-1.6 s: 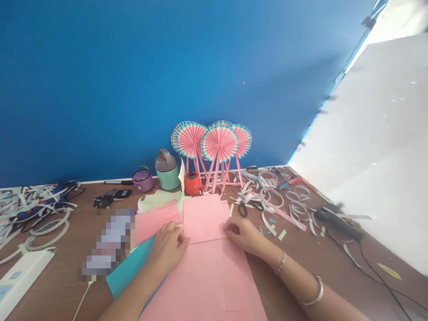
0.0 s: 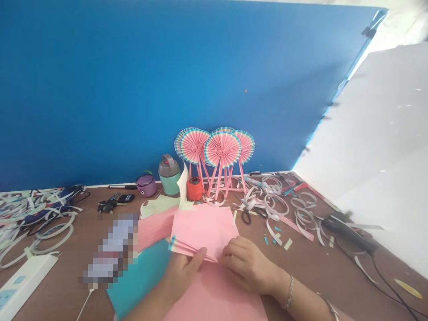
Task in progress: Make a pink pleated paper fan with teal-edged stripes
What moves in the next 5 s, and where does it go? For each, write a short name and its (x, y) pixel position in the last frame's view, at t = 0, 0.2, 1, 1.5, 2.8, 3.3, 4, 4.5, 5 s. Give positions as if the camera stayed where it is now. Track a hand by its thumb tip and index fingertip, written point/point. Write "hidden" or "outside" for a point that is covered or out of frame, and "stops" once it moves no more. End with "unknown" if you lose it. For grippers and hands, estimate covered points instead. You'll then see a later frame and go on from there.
pink pleated paper with teal-striped edges: (203, 234) (191, 231) (207, 228) (206, 231) (205, 230) (203, 228) (206, 226) (196, 226) (208, 236)
left hand: (203, 250)/(206, 247) (193, 250)/(197, 235) (195, 251)/(199, 259) (190, 250)/(194, 259) (189, 247)/(193, 255) (191, 254)/(212, 252) (173, 248)/(181, 257) (201, 250)/(207, 252) (199, 257)/(212, 237)
right hand: (230, 260)/(219, 262) (232, 265)/(220, 262) (233, 245)/(224, 249) (236, 246)/(231, 250) (234, 244)/(229, 247) (227, 249)/(218, 252) (235, 245)/(228, 247) (226, 267)/(216, 269) (228, 254)/(218, 258)

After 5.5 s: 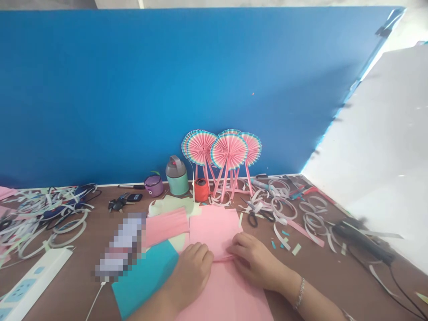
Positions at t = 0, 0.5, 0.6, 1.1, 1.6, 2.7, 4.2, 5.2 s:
pink pleated paper with teal-striped edges: (212, 239) (214, 236) (213, 236) (216, 234) (216, 234) (215, 231) (214, 228) (210, 234)
left hand: (206, 260)/(210, 267) (199, 253)/(205, 262) (197, 251)/(204, 260) (195, 248)/(200, 253) (194, 247)/(197, 252) (193, 245)/(197, 250) (195, 250)/(203, 253) (206, 253)/(213, 253)
right hand: (240, 257)/(230, 257) (241, 249)/(234, 255) (242, 249)/(235, 253) (243, 246)/(237, 246) (240, 242)/(236, 246) (239, 241)/(236, 244) (242, 249)/(232, 251) (237, 253)/(232, 255)

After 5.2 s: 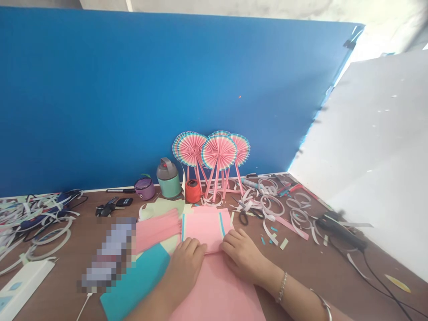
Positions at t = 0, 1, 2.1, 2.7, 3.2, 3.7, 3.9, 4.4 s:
pink pleated paper with teal-striped edges: (203, 235) (205, 233) (204, 233) (205, 233) (204, 232) (207, 231) (206, 227) (194, 244)
left hand: (199, 254)/(206, 253) (187, 249)/(191, 250) (185, 248)/(191, 250) (185, 249)/(199, 246) (189, 254)/(211, 247) (172, 249)/(183, 256) (180, 250)/(189, 256) (198, 255)/(194, 228)
right hand: (229, 252)/(224, 254) (233, 243)/(227, 245) (232, 241)/(227, 244) (231, 241)/(228, 245) (230, 244)/(220, 241) (232, 246)/(226, 250) (233, 243)/(225, 245) (228, 265)/(213, 259)

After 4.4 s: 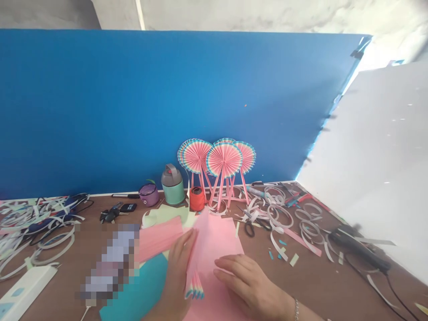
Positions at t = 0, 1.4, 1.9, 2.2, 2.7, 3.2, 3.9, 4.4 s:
pink pleated paper with teal-striped edges: (197, 256) (209, 248) stops
left hand: (201, 268)/(197, 238) (190, 262)/(197, 264) (190, 260)/(194, 266) (191, 258)/(193, 261) (189, 256)/(191, 263) (189, 260)/(192, 265) (188, 259)/(193, 265) (198, 266)/(213, 260)
right hand: (233, 281)/(217, 274) (236, 258)/(230, 261) (239, 259)/(231, 261) (239, 258)/(231, 259) (236, 251)/(229, 255) (236, 255)/(229, 256) (236, 254)/(230, 257) (233, 253)/(228, 254)

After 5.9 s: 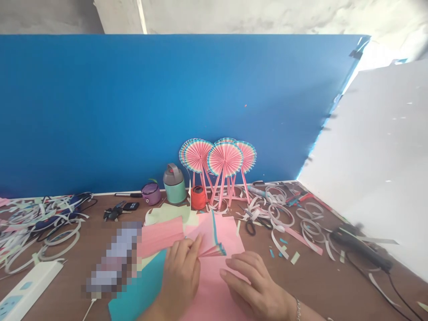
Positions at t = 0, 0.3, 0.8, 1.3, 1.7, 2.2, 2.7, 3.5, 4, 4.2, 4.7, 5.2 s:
pink pleated paper with teal-striped edges: (207, 238) (210, 250) (211, 246) (211, 248) (210, 246) (210, 244) (210, 244) (208, 242) (212, 241) (212, 229) (206, 243) (210, 247)
left hand: (194, 256)/(204, 239) (203, 266)/(214, 256) (194, 260)/(200, 266) (194, 257)/(198, 263) (193, 256)/(196, 262) (192, 252)/(196, 257) (192, 252)/(195, 259) (196, 261)/(215, 256) (174, 252)/(187, 250) (188, 250)/(195, 256) (193, 253)/(203, 239) (195, 259)/(202, 266)
right hand: (234, 280)/(217, 274) (233, 259)/(223, 264) (237, 255)/(230, 252) (238, 255)/(233, 260) (238, 253)/(234, 255) (237, 250)/(234, 253) (236, 251)/(234, 253) (233, 256)/(223, 259) (238, 256)/(223, 252) (238, 252)/(224, 244) (235, 274)/(222, 270) (232, 257)/(224, 260)

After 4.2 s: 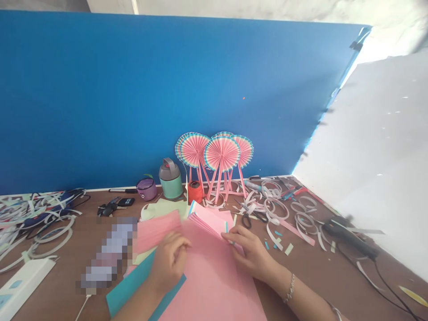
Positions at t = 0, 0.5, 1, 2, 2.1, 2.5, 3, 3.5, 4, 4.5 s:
pink pleated paper with teal-striped edges: (209, 224) (202, 237) (207, 241) (207, 238) (207, 238) (207, 238) (207, 238) (206, 237) (208, 242) (209, 242)
left hand: (185, 245)/(191, 250) (189, 247)/(199, 233) (192, 253)/(198, 259) (187, 246)/(191, 251) (187, 245)/(190, 251) (187, 246)/(189, 252) (187, 246)/(190, 251) (187, 246)/(191, 251) (188, 254)/(191, 261) (185, 255)/(190, 263)
right hand: (234, 246)/(221, 238) (231, 266)/(219, 263) (229, 250)/(220, 253) (231, 240)/(229, 247) (231, 241)/(229, 247) (231, 242)/(229, 246) (231, 241)/(229, 245) (230, 240)/(228, 244) (235, 248)/(230, 251) (235, 248)/(231, 254)

